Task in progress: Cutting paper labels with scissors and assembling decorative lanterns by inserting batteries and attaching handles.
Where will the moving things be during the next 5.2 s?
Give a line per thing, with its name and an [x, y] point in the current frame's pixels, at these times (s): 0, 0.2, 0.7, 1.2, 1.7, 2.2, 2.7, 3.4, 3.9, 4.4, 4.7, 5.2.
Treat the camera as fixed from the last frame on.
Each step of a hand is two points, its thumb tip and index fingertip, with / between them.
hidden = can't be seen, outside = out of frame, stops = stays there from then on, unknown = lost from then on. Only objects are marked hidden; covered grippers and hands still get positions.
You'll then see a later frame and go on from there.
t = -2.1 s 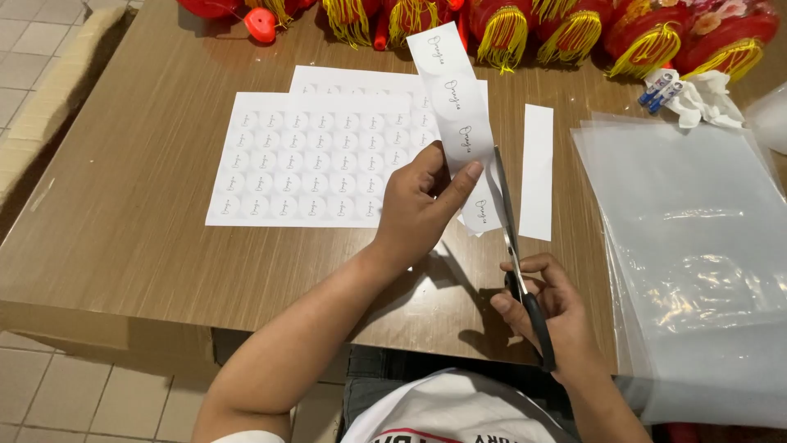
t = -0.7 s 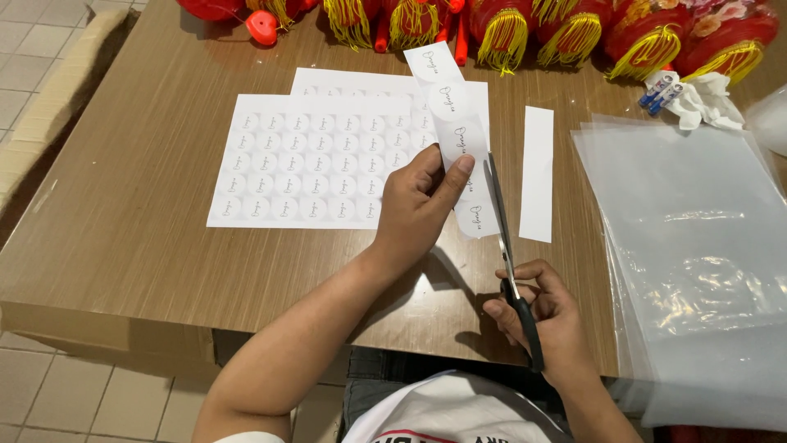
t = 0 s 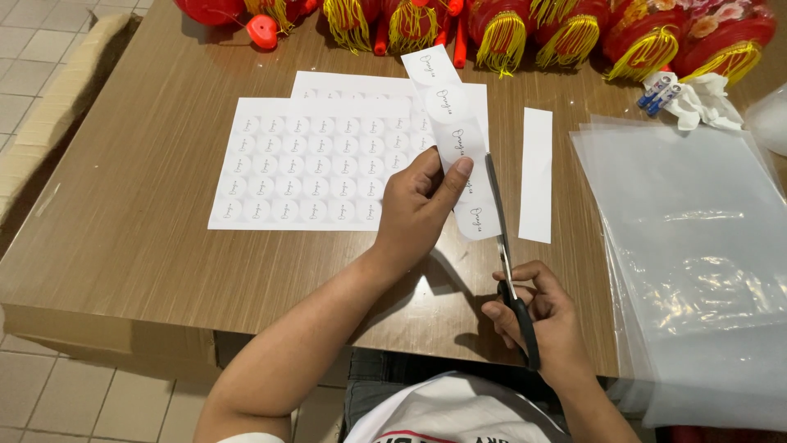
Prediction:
black-handled scissors: [505, 263] [508, 265] [514, 254] [516, 252] [516, 251] [515, 251] [502, 257] [511, 258] [510, 256] [513, 256] [519, 251] [529, 249]
printed label strip: [459, 141] [461, 143] [478, 161] [487, 169] [488, 170] [488, 170] [475, 174] [482, 176] [483, 175] [484, 175] [483, 173] [488, 182]
left hand: [466, 167]/[440, 198] [468, 169]/[442, 199] [484, 186]/[466, 211] [490, 194]/[470, 218] [491, 196]/[460, 221] [493, 196]/[468, 222] [473, 176]/[447, 208] [480, 185]/[443, 211] [480, 185]/[447, 211] [480, 185]/[443, 210] [479, 183]/[446, 211] [482, 186]/[493, 199]
right hand: [488, 306]/[508, 286] [493, 307]/[506, 285] [493, 291]/[505, 270] [494, 288]/[505, 267] [494, 287]/[508, 267] [492, 287]/[508, 272] [483, 298]/[496, 276] [491, 298]/[508, 282] [485, 296]/[506, 281] [491, 293]/[510, 281] [507, 286]/[504, 281] [512, 285]/[513, 263]

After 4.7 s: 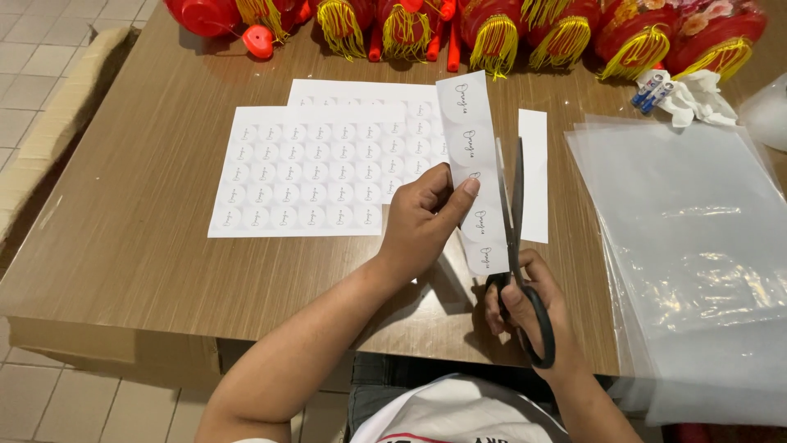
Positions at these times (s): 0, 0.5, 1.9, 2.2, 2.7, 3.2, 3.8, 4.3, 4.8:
printed label strip: [476, 176] [482, 184] [504, 210] [499, 211] [491, 230] stops
left hand: [472, 186]/[440, 214] [475, 189]/[487, 201] [497, 209]/[456, 231] [499, 211]/[466, 232] [490, 199]/[467, 226] [486, 199]/[462, 226] [491, 201]/[461, 229] [491, 202]/[463, 230] [489, 201]/[472, 229]
right hand: [503, 287]/[501, 282] [508, 286]/[510, 264] [502, 275]/[511, 267] [500, 280]/[511, 268] [491, 290]/[505, 276] [492, 298]/[498, 282] [491, 293]/[503, 275] [490, 291]/[501, 278] [508, 280]/[514, 270]

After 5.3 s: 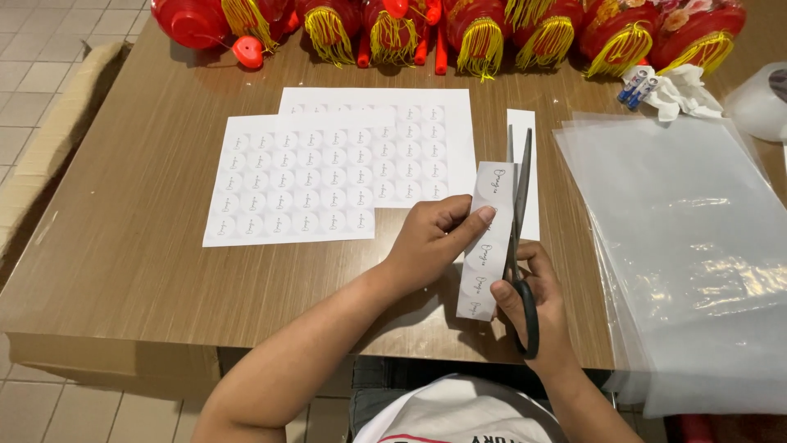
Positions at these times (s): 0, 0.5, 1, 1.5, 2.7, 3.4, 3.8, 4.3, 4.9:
black-handled scissors: [514, 242] [514, 243] [515, 243] [514, 242] [572, 220] [637, 215] [623, 217] [549, 228] [511, 270]
printed label strip: [486, 241] [490, 243] [491, 244] [492, 246] [492, 259] [515, 246] [500, 198] [482, 175] [438, 144]
left hand: [489, 215]/[451, 239] [490, 216]/[455, 241] [490, 217]/[456, 243] [492, 218]/[454, 242] [498, 240]/[481, 260] [479, 240]/[475, 232] [424, 164]/[460, 170] [493, 213]/[488, 204] [461, 185]/[461, 179]
right hand: [491, 283]/[500, 265] [494, 281]/[501, 268] [491, 279]/[503, 269] [488, 279]/[506, 269] [524, 244]/[551, 218] [579, 252]/[601, 217] [557, 243]/[588, 220] [490, 260]/[511, 238] [495, 317]/[504, 278]

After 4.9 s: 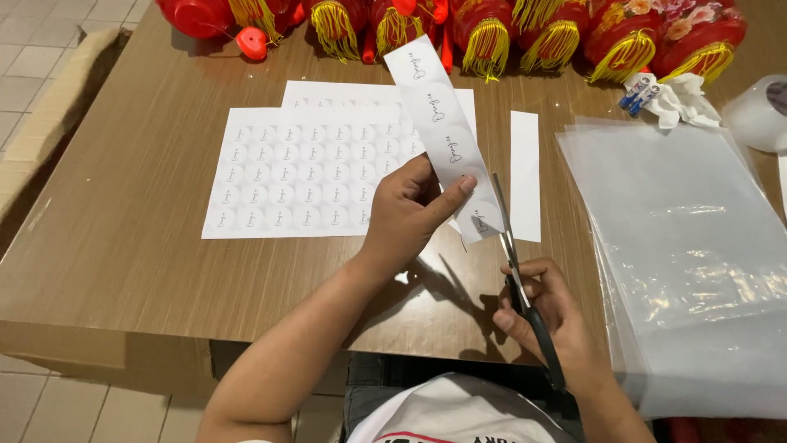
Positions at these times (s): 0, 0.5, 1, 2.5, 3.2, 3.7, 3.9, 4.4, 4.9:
printed label strip: [448, 141] [456, 148] [458, 149] [462, 158] [462, 158] [470, 154] [473, 163] stops
left hand: [469, 184]/[468, 177] [474, 191]/[471, 190] [476, 191]/[473, 193] [479, 191]/[460, 204] [474, 187]/[448, 210] [471, 187]/[439, 216] [476, 191]/[433, 216] [479, 195]/[441, 223] [479, 195]/[439, 222]

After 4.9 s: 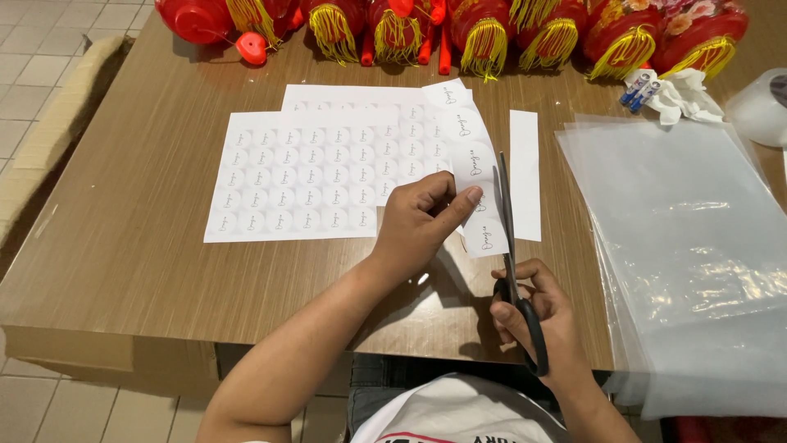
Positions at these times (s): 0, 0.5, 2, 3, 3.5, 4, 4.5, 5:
black-handled scissors: [510, 260] [510, 258] [556, 236] [650, 221] [619, 195] [526, 262] [519, 258] [519, 258]
printed label strip: [475, 166] [475, 166] [487, 180] [510, 260] [444, 169] [473, 200] [473, 216] [475, 224]
left hand: [476, 195]/[437, 222] [475, 195]/[435, 221] [486, 215]/[472, 231] [491, 230]/[497, 264] [441, 157]/[439, 161] [471, 187]/[472, 197] [479, 204]/[473, 217] [484, 212]/[478, 225]
right hand: [493, 305]/[502, 286] [492, 304]/[502, 285] [578, 253]/[516, 259] [583, 249]/[598, 227] [580, 222]/[592, 205] [516, 314]/[521, 277] [508, 310]/[517, 273] [508, 311]/[519, 277]

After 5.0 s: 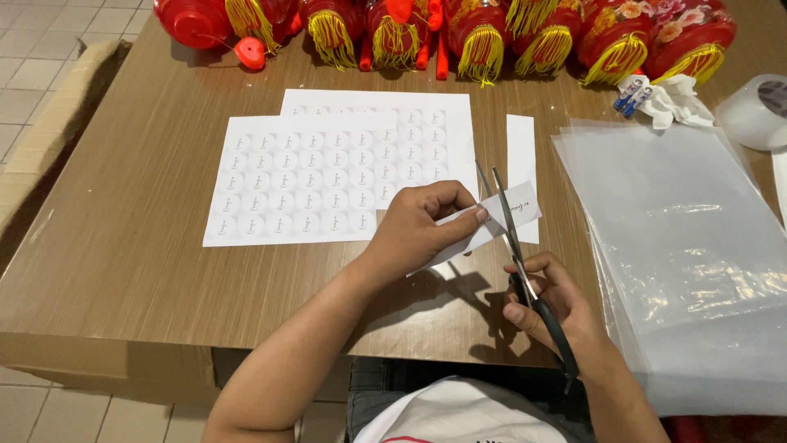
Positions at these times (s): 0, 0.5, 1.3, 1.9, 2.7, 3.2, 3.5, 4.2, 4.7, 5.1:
black-handled scissors: [518, 260] [517, 260] [516, 261] [514, 259] [523, 251] [559, 233] [598, 222] [521, 260] stops
printed label strip: [475, 226] [476, 228] [476, 227] [475, 229] [458, 238] [468, 266] [487, 250] [481, 207] [485, 217] [486, 219]
left hand: [484, 214]/[478, 227] [484, 216]/[475, 229] [485, 216]/[475, 229] [487, 217]/[474, 231] [483, 215]/[477, 228] [508, 253]/[498, 263] [494, 247]/[498, 246] [478, 201]/[476, 214] [484, 206]/[480, 222] [486, 209]/[482, 224]
right hand: [508, 312]/[518, 279] [507, 313]/[520, 277] [507, 313]/[519, 280] [505, 309]/[519, 282] [505, 292]/[518, 276] [516, 269]/[540, 241] [544, 249]/[580, 224] [510, 312]/[519, 276] [505, 307]/[518, 274] [504, 307]/[518, 275]

